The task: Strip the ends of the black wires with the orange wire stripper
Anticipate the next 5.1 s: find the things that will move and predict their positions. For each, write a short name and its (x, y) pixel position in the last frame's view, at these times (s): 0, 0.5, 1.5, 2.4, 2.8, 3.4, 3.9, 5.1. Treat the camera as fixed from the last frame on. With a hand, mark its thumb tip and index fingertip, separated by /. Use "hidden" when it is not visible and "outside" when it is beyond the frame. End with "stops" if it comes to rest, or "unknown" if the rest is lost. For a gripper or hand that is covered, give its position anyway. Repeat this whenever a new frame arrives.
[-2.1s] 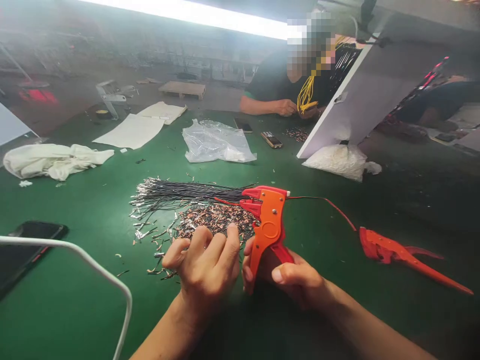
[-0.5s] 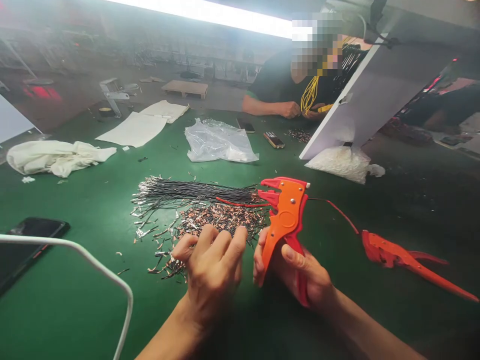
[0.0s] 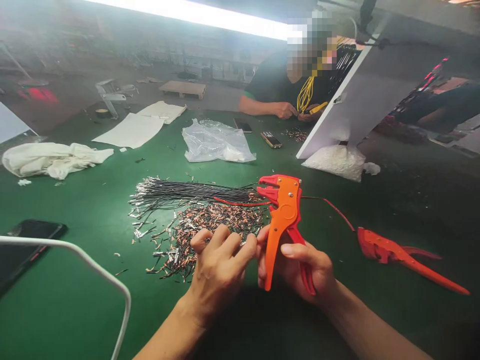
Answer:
orange wire stripper: (285, 214) (288, 211) (272, 232) (274, 239) (279, 239) (273, 247) (271, 251) (269, 246)
short black wire piece: (241, 246) hidden hidden (249, 241) (236, 234) (206, 216) (218, 224) (220, 227)
left hand: (247, 242)/(255, 240) (236, 232)/(243, 237) (229, 234)/(236, 236) (241, 242)/(251, 244) (227, 233)/(235, 236) (196, 224)/(206, 221) (204, 230)/(217, 228) (210, 230)/(220, 245)
right hand: (283, 248)/(266, 239) (285, 248)/(266, 237) (299, 295)/(257, 276) (291, 273)/(266, 292) (297, 279)/(263, 284) (289, 300)/(256, 288) (285, 301)/(258, 299) (282, 287)/(257, 292)

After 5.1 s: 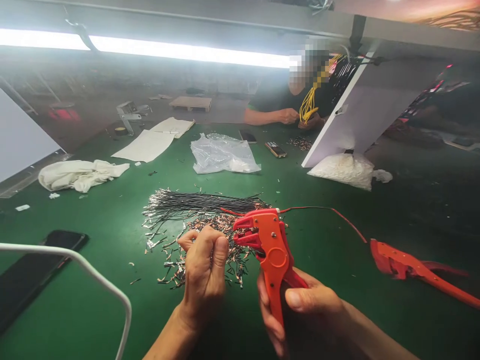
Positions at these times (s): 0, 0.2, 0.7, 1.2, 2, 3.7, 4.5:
orange wire stripper: (275, 258) (273, 260) (274, 266) (278, 267) (273, 270) (274, 279) (270, 265)
short black wire piece: (228, 238) (228, 240) (230, 244) (228, 241) hidden (222, 250) (223, 240)
left hand: (219, 241)/(228, 256) (215, 242)/(228, 259) (223, 244)/(234, 267) (220, 240)/(230, 265) unknown
right hand: (289, 300)/(265, 304) (290, 305)/(266, 307) (290, 309)/(265, 313) (286, 298)/(271, 313) (285, 303)/(263, 315) (284, 331)/(275, 336) (291, 310)/(258, 311)

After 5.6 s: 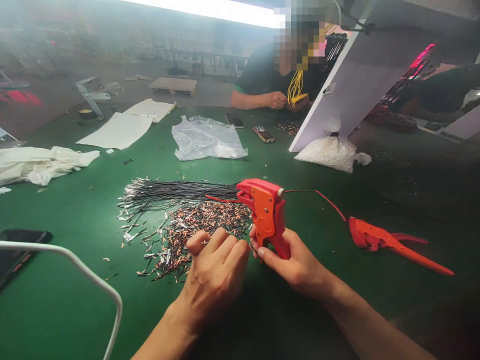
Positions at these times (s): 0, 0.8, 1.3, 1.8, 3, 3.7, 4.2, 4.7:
orange wire stripper: (268, 218) (244, 223) (270, 198) (277, 203) (265, 217) (255, 223) (254, 234) (260, 235)
left hand: (241, 248)/(242, 260) (241, 248)/(252, 259) (237, 239)/(242, 250) (231, 235)/(235, 239) (252, 264)/(265, 277) (221, 240)/(227, 241) (228, 236)/(234, 236) (232, 240)/(239, 241)
right hand: (256, 252)/(254, 244) (252, 242)/(248, 230) (262, 219)/(259, 211) (274, 243)/(258, 221) (275, 270)/(248, 238) (278, 276)/(240, 243) (279, 280)/(247, 269) (267, 257)/(253, 277)

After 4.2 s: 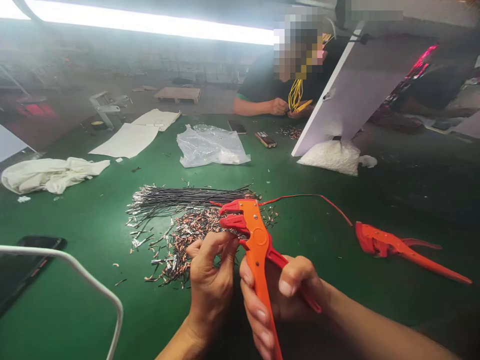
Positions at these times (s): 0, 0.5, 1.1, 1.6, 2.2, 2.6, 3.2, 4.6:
left hand: (233, 242)/(239, 242) (237, 246)/(243, 247) (241, 246)/(247, 252) (242, 242)/(246, 251) (234, 240)/(239, 246) (226, 236)/(232, 239) (219, 239)/(228, 231) (231, 261)/(242, 249)
right hand: (285, 287)/(252, 275) (272, 263)/(259, 284) (272, 250)/(262, 285) (265, 239)/(258, 280) (269, 231)/(254, 263) (270, 257)/(253, 270) (268, 255)/(247, 268) (274, 269)/(244, 276)

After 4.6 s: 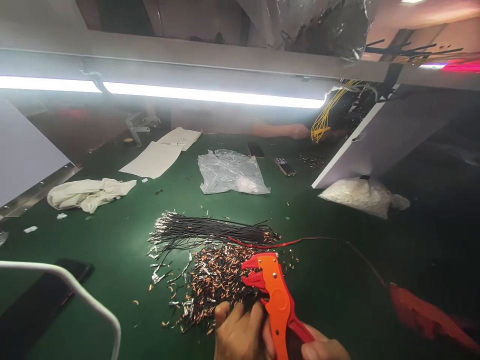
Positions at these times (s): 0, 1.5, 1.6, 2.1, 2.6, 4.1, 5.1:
orange wire stripper: (279, 300) (283, 297) (281, 298) (278, 299) (281, 297) (293, 293) (324, 300)
black wire: hidden hidden hidden hidden hidden (250, 295) (245, 266)
left hand: (253, 318)/(264, 304) (262, 309)/(270, 318) (262, 309)/(270, 318) (256, 306)/(263, 308) (221, 238)/(225, 235) (248, 259)/(248, 259) (242, 251)/(251, 257)
right hand: (307, 353)/(269, 345) (300, 337)/(278, 334) (300, 336)/(279, 338) (294, 338)/(272, 339) (298, 341)/(273, 339) (309, 333)/(282, 324) (350, 333)/(330, 344)

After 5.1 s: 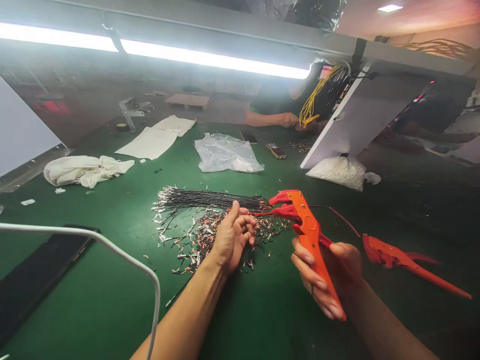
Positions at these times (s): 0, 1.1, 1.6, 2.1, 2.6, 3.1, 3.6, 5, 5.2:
orange wire stripper: (309, 230) (328, 212) (299, 216) (293, 226) (303, 215) (295, 217) (295, 225) (290, 226) (290, 225)
black wire: (245, 216) (157, 178) (246, 215) (206, 240) (248, 283) (244, 250) (237, 247) (236, 252) (228, 241)
left hand: (241, 201)/(249, 212) (237, 199)/(247, 196) (253, 212)/(263, 220) (239, 221)/(244, 234) (284, 248)/(278, 252) (261, 227)/(267, 235) (259, 231)/(263, 246) (263, 233)/(264, 244) (251, 225)/(258, 237)
right hand: (328, 245)/(314, 261) (337, 230)/(318, 233) (301, 238)/(282, 229) (296, 273)/(272, 244) (302, 246)/(288, 224) (288, 261)/(278, 228) (284, 265)/(274, 238) (288, 234)/(281, 252) (286, 234)/(279, 249)

